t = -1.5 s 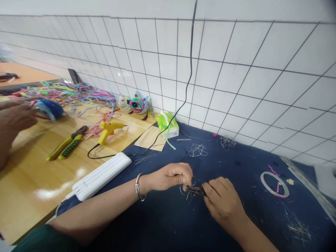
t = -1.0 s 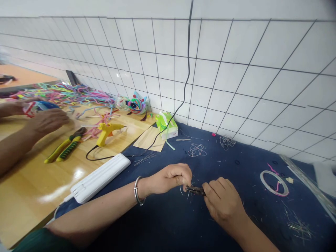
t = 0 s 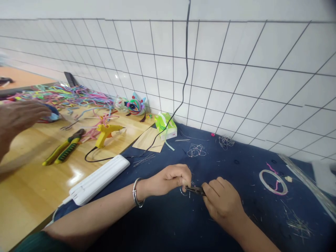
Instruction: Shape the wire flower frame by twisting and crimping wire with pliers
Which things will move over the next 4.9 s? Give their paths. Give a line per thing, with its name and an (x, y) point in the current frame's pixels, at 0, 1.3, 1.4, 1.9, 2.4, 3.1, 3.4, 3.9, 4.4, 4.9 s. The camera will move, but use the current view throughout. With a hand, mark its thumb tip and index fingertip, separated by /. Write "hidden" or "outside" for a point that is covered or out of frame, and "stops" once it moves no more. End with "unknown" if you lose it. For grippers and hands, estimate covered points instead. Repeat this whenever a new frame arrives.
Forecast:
yellow-handled needle-nose pliers: (201, 191) (206, 183) (202, 186) (213, 180) (213, 183) (207, 188) (206, 187) (207, 186) (206, 185) (208, 182)
wire flower frame: (186, 190) (193, 192) (194, 194) (204, 193) (195, 193) (187, 194) (186, 194) (189, 187) (189, 185) (186, 172)
left hand: (188, 181)/(188, 190) (195, 179)/(192, 178) (198, 182)/(193, 180) (201, 207)/(202, 193) (197, 185)/(195, 184) (192, 181)/(189, 180) (192, 181)/(189, 180) (191, 180)/(190, 180) (189, 180)/(188, 181) (184, 168)/(183, 169)
right hand: (206, 193)/(202, 188) (201, 188)/(201, 188) (198, 190)/(198, 190) (208, 186)/(207, 190) (209, 188)/(210, 192) (204, 189)/(205, 192) (206, 187)/(205, 189) (203, 187)/(208, 195) (208, 187)/(205, 184) (213, 186)/(210, 177)

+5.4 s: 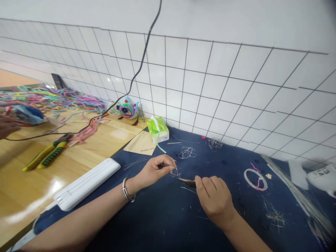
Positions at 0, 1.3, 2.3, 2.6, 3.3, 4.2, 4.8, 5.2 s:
yellow-handled needle-nose pliers: (193, 183) (176, 183) (144, 181) (145, 182) (172, 174) (181, 183) stops
wire flower frame: (175, 171) (166, 164) (151, 155) (151, 156) (152, 165) (159, 187) (162, 185) (162, 183)
left hand: (173, 168)/(172, 170) (164, 157)/(164, 156) (151, 150)/(152, 149) (151, 151)/(152, 149) (152, 156)/(152, 154) (158, 179)/(157, 179) stops
right hand: (200, 185)/(195, 178) (179, 178)/(168, 183) (153, 168)/(133, 192) (154, 169)/(135, 194) (177, 168)/(164, 184) (179, 190)/(186, 176) stops

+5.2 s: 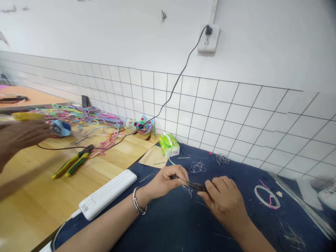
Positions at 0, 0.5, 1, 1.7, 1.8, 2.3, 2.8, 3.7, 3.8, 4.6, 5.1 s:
yellow-handled needle-nose pliers: (202, 188) (201, 190) (201, 191) (211, 188) (207, 187) (204, 188) (205, 186) (207, 185) (207, 185) stops
wire flower frame: (188, 188) (189, 189) (188, 190) (188, 196) (192, 199) (194, 208) (192, 210) (194, 206) (194, 206) (195, 195) (194, 192)
left hand: (186, 182)/(186, 184) (185, 184)/(185, 186) (185, 185)/(184, 189) (190, 187)/(188, 188) (193, 193)/(191, 192) (196, 202)/(192, 190) (196, 198)/(193, 192) (195, 196)/(191, 192) (195, 195)/(190, 192) (194, 192)/(191, 192) (191, 191)/(193, 196)
right hand: (202, 193)/(206, 185) (201, 194)/(204, 192) (200, 195)/(204, 197) (202, 190)/(206, 194) (200, 193)/(201, 193) (197, 193)/(197, 195) (199, 190)/(199, 193) (199, 191)/(200, 184) (199, 191)/(201, 184) (198, 189)/(201, 187) (198, 191)/(200, 188)

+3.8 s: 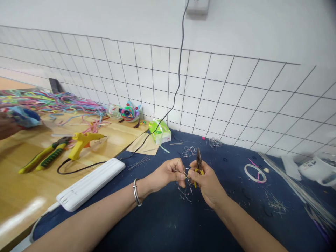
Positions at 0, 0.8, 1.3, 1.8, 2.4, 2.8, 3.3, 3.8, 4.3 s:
yellow-handled needle-nose pliers: (199, 166) (201, 165) (200, 164) (198, 165) (196, 170) (190, 173) (189, 178) (187, 180) (195, 172)
wire flower frame: (185, 187) (186, 176) (185, 173) (185, 174) (183, 172) (178, 175) (177, 177) (175, 177) (181, 180)
left hand: (186, 176)/(181, 174) (185, 173)/(181, 174) (181, 172)/(184, 177) (184, 171)/(180, 171) (178, 163)/(181, 163) (180, 169)/(184, 167) (174, 172)/(177, 173) (171, 172)/(171, 175) (173, 174)/(181, 173)
right hand: (190, 172)/(192, 165) (189, 170)/(192, 169) (189, 172)/(191, 169) (189, 173)/(189, 169) (189, 174)/(189, 173) (185, 178)/(185, 179) (184, 178)/(182, 179) (183, 181)/(180, 182) (187, 176)/(188, 174)

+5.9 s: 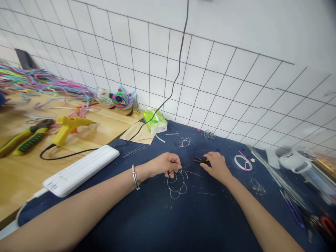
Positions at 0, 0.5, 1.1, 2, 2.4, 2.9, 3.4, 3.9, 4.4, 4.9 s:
yellow-handled needle-nose pliers: (205, 161) (204, 160) (204, 160) (204, 160) (204, 160) (204, 160) (204, 160) (205, 163) (200, 163) (189, 166)
wire flower frame: (177, 183) (180, 184) (180, 185) (178, 189) (177, 189) (176, 190) (176, 190) (176, 177) (177, 175) (178, 175)
short straight wire piece: (194, 174) (194, 174) (192, 167) (185, 172) (183, 171) (183, 170) (184, 168) (184, 155) (183, 152) (181, 151)
left hand: (182, 167)/(179, 169) (186, 169)/(182, 170) (185, 169)/(182, 171) (185, 174)/(184, 174) (184, 175)/(183, 173) (184, 175)/(183, 173) (184, 176)/(182, 172) (181, 163)/(179, 162) (180, 162)/(179, 158) (180, 161)/(178, 157)
right hand: (203, 163)/(204, 159) (196, 174)/(198, 175) (198, 173)/(196, 174) (192, 172)/(187, 174) (189, 170)/(186, 173) (190, 169)/(186, 174) (189, 170)/(184, 170) (209, 171)/(206, 161) (199, 171)/(199, 160) (198, 173)/(189, 166)

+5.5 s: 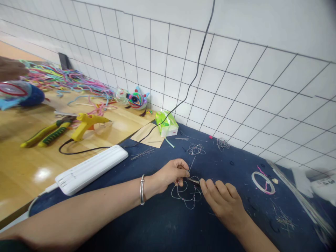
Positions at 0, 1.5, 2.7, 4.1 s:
yellow-handled needle-nose pliers: (199, 182) (201, 183) (205, 191) (204, 189)
short straight wire piece: (192, 165) (194, 164) (199, 166) (200, 165)

